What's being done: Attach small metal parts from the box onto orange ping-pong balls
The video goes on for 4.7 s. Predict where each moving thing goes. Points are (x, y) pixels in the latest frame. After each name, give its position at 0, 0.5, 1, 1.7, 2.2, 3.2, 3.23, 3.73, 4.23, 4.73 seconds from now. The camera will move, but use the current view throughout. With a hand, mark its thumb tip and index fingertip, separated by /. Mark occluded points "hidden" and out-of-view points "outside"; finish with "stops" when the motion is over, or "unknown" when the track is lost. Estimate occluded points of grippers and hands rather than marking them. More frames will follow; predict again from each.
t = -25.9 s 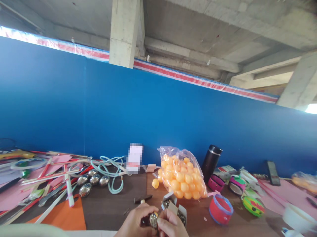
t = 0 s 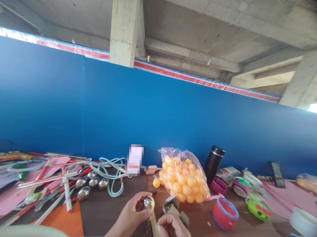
orange ping-pong ball covered with silver tacks: (149, 203) (153, 212) stops
left hand: (153, 209)/(152, 196) (157, 224)/(157, 205) (159, 226)/(159, 207) (158, 223)/(159, 204) (158, 222)/(159, 204) (160, 223)/(159, 203) stops

